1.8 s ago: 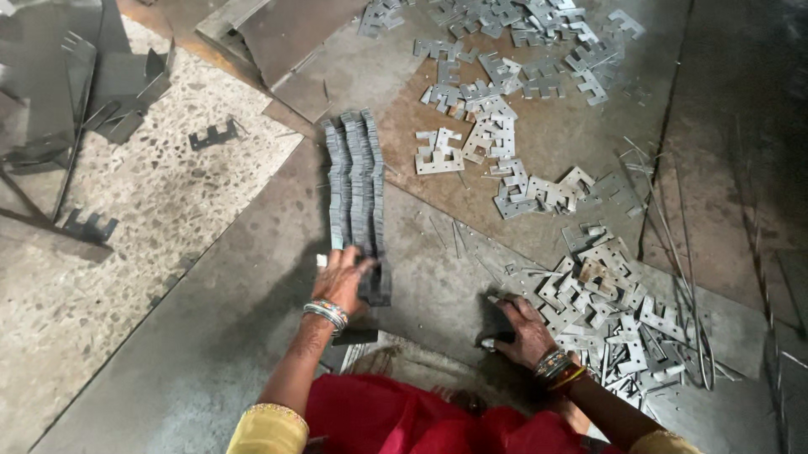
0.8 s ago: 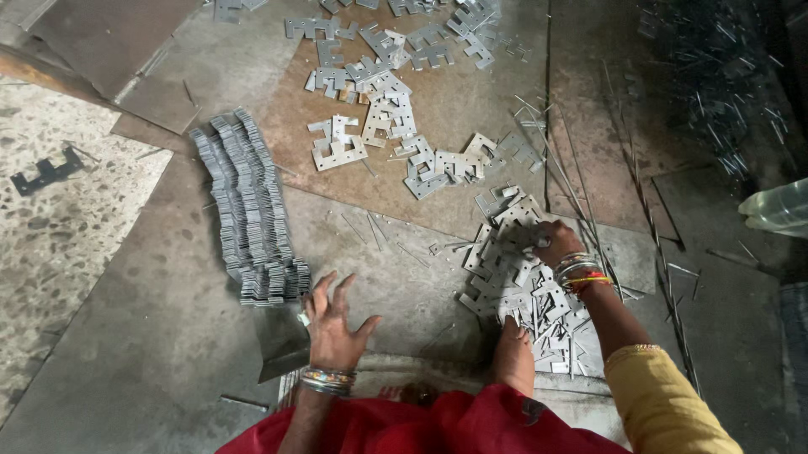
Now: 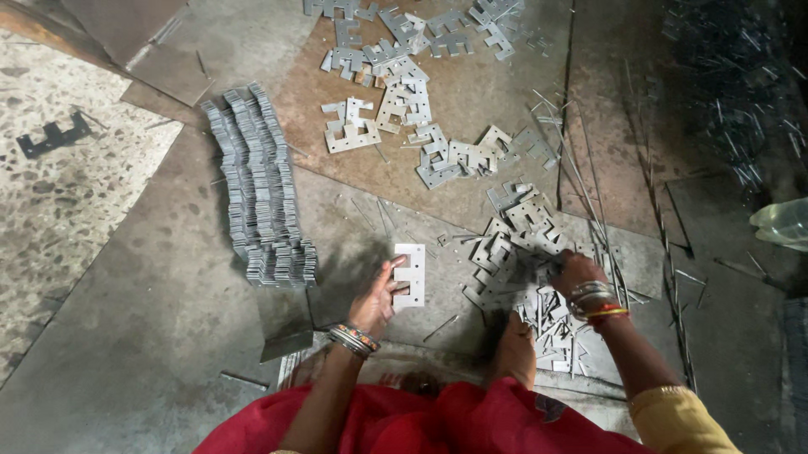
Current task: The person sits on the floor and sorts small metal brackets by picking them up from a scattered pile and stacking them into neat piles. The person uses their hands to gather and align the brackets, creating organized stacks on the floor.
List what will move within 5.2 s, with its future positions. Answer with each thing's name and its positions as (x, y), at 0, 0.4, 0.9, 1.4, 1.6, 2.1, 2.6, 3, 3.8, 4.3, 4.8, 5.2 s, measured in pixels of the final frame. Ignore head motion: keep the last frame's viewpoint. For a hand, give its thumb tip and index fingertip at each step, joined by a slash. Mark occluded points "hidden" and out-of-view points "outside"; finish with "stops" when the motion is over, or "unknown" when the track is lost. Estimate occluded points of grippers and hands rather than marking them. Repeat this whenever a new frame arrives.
small stack of E-shaped metal plates: (409, 275) (396, 275) (373, 277) (357, 274) (356, 280) (363, 288) (356, 283) (362, 286) (389, 280) (391, 283) stops
grey E-shaped metal plate: hidden (538, 263) (435, 272) (440, 298) (441, 287) (433, 279) (461, 259) (372, 29) hidden hidden hidden hidden
E-shaped metal plate with holes: (586, 276) (586, 276) (586, 276) (586, 276) (586, 276) (586, 276) hidden hidden (596, 273) (589, 281) (479, 277) (414, 256)
left hand: (385, 264)/(405, 261) (399, 279)/(394, 269) (373, 275)/(364, 272) (350, 271)/(335, 263) (348, 275)/(341, 275) (359, 282)/(348, 284) (358, 275)/(346, 281) (363, 278)/(349, 280) (387, 278)/(377, 285) (388, 282)/(384, 293) stops
right hand: (546, 277)/(557, 258) (548, 273)/(556, 253) (446, 286)/(444, 260) (454, 306)/(452, 286) (458, 302)/(451, 289) (443, 295)/(438, 289) (450, 255)/(449, 247) (384, 46)/(379, 23) (598, 279)/(608, 286) (589, 276)/(610, 284) (474, 279)/(477, 272) (417, 294)/(425, 283)

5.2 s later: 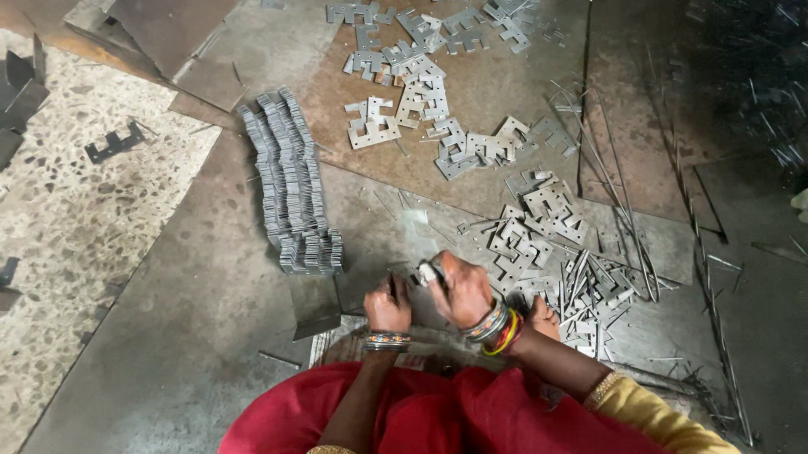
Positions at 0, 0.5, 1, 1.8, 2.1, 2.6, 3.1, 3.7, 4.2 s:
E-shaped metal plate with holes: (423, 246) (408, 267) (424, 292) (423, 271) (418, 299) (422, 264) (422, 246) (406, 277) (418, 284)
right hand: (428, 286)/(435, 275) (426, 297)/(436, 289) (431, 307)/(434, 287) (431, 303)/(436, 285) (429, 308)/(430, 284) (425, 298)/(428, 277) (424, 290)/(427, 271) (420, 302)/(427, 292) (418, 296)/(424, 281)

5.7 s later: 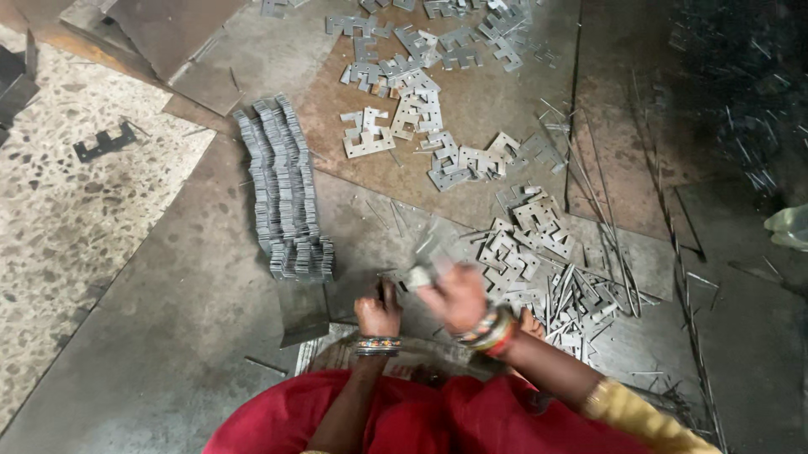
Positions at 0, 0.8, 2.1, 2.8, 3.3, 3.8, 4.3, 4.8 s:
small stack of E-shaped metal plates: (391, 286) (384, 287) (391, 275) (386, 293) (389, 297) (385, 297) (395, 274) (424, 286)
E-shaped metal plate with holes: (432, 248) (427, 268) (404, 256) (402, 267) (418, 295) (408, 260) (441, 270) (452, 254)
left hand: (390, 280)/(390, 286) (393, 286)/(388, 290) (391, 277)/(384, 281) (389, 289)/(388, 293) (387, 289)/(385, 291) (385, 286)/(382, 289) (385, 273)/(375, 288) (408, 294)/(413, 283)
right hand: (419, 289)/(422, 273) (441, 297)/(444, 280) (399, 276)/(400, 259) (412, 300)/(416, 291) (422, 309)/(424, 293) (424, 304)/(429, 294) (467, 281)/(462, 265) (458, 276)/(448, 260)

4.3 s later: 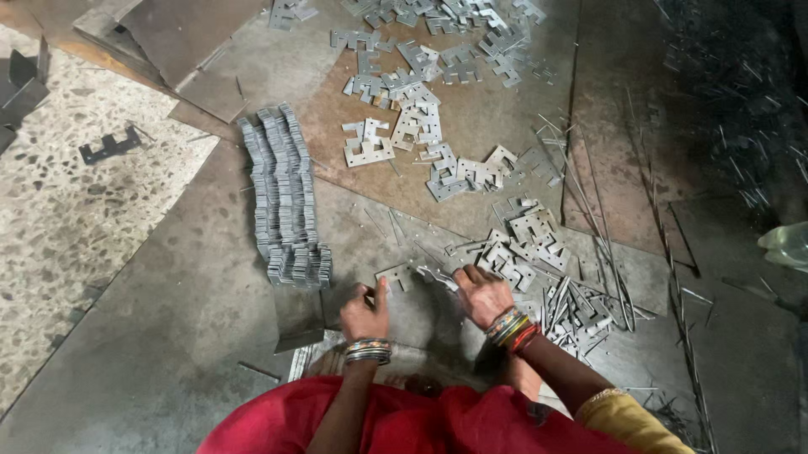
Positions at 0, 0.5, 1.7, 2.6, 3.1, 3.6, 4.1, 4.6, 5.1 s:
small stack of E-shaped metal plates: (391, 280) (420, 292) (403, 299) (401, 284) stops
E-shaped metal plate with holes: (437, 276) (448, 261) (480, 244) (457, 257) (421, 266) (431, 270) (433, 269) (423, 301) (424, 288)
left hand: (382, 279)/(371, 293) (404, 299)/(409, 288) (397, 289)/(396, 290) (395, 294)/(390, 285) (401, 292)/(395, 286) (405, 291)/(398, 286) (405, 293)/(399, 287) (400, 293)/(393, 288) (396, 293)/(390, 288)
right hand: (462, 287)/(458, 272) (454, 282)/(444, 266) (490, 289)/(474, 263) (464, 287)/(464, 273) (431, 298)/(438, 274) (435, 300)/(439, 279) (434, 294)/(439, 272) (436, 292)/(438, 275) (441, 305)/(445, 301)

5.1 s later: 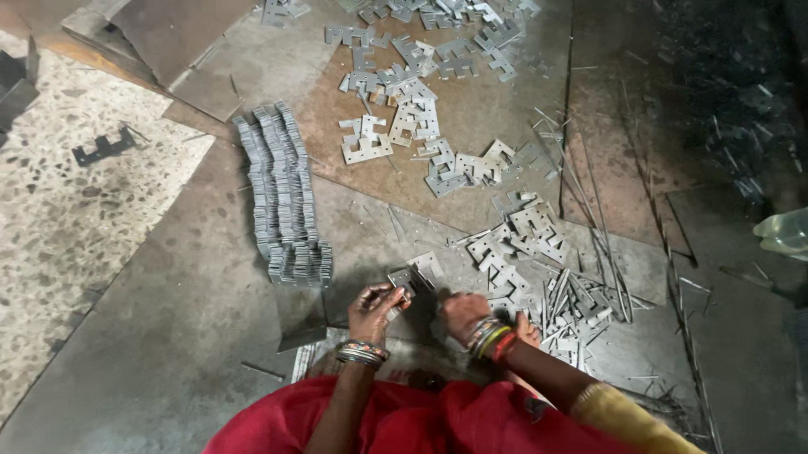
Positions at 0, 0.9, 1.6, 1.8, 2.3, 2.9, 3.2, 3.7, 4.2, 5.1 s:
E-shaped metal plate with holes: (423, 286) (424, 280) (442, 261) (430, 280) (432, 258) (430, 263) (434, 244) (429, 288) (424, 280) (438, 254)
left hand: (395, 292)/(389, 286) (396, 291)/(391, 286) (398, 290)/(391, 287) (395, 292)/(389, 288) (397, 292)/(390, 287) (396, 289)/(389, 285) (393, 289)/(387, 287) (384, 290)/(384, 287) (381, 268)/(369, 272) (381, 280)/(361, 288)
right hand: (440, 303)/(444, 299) (443, 297)/(440, 287) (436, 299)/(431, 274) (443, 306)/(441, 291) (441, 288)/(444, 285) (438, 298)/(436, 284) (448, 286)/(446, 267) (452, 306)/(448, 295) (463, 308)/(459, 303) (454, 285)/(450, 284)

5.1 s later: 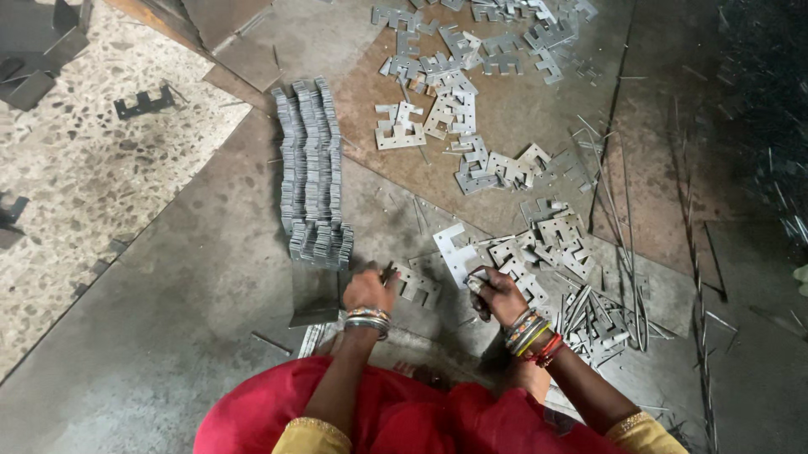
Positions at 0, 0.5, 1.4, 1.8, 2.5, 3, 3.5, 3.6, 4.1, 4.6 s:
E-shaped metal plate with holes: (458, 253) (457, 259) (450, 271) (454, 271) (434, 276) (443, 276) (431, 281) (428, 283) (431, 282) (437, 293)
left hand: (398, 272)/(377, 279) (412, 280)/(416, 272) (388, 274)/(386, 276) (391, 282)/(373, 280) (401, 264)/(396, 278) (402, 269)/(401, 278) (404, 270)/(402, 280) (404, 269)/(401, 281) (408, 266)/(405, 278) (411, 267)/(408, 279)
right hand: (472, 286)/(468, 285) (468, 280)/(458, 258) (469, 288)/(469, 266) (478, 288)/(478, 263) (451, 301)/(450, 284) (454, 304)/(457, 281) (450, 304)/(452, 280) (449, 308)/(448, 290) (453, 306)/(453, 288) (439, 329)/(447, 289)

